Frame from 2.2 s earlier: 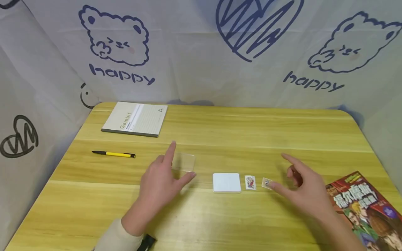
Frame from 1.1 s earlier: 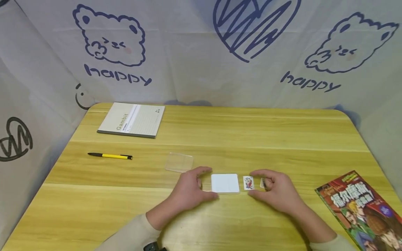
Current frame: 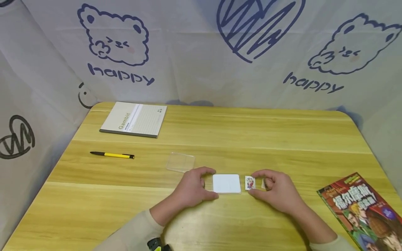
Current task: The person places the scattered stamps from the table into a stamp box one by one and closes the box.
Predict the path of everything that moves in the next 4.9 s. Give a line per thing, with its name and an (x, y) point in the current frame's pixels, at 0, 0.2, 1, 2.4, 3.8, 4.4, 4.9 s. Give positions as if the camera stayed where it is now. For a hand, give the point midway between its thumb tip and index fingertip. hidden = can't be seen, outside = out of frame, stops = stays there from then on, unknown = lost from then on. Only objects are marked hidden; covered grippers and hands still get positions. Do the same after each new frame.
white stamp with red picture: (250, 183) (247, 182) (225, 183) stops
right hand: (246, 181) (243, 181) (223, 181) (223, 180) (255, 182) (261, 183) (262, 185)

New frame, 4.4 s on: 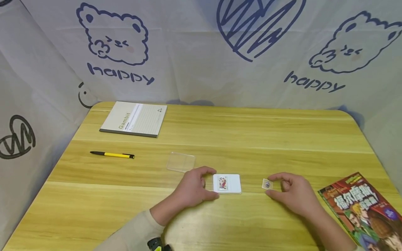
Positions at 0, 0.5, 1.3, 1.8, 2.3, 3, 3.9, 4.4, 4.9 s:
tan stamp with blue emblem: (268, 184) (266, 187) (265, 190) (265, 191) (257, 188) (240, 183) (237, 182) stops
right hand: (262, 183) (262, 185) (259, 187) (259, 189) (252, 186) (236, 182) (233, 180) stops

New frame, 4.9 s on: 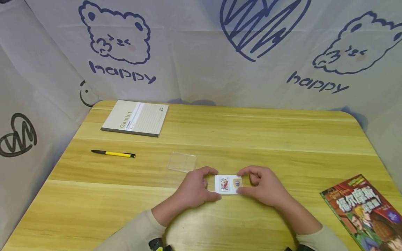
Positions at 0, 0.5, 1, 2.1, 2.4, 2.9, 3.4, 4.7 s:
clear plastic box lid: (182, 162) (182, 162) (182, 162) (181, 162) (181, 163) (183, 164) (191, 164) (229, 176)
left hand: (217, 183) (217, 182) (217, 181) (175, 159) (176, 160) (177, 162) (182, 164) (217, 175)

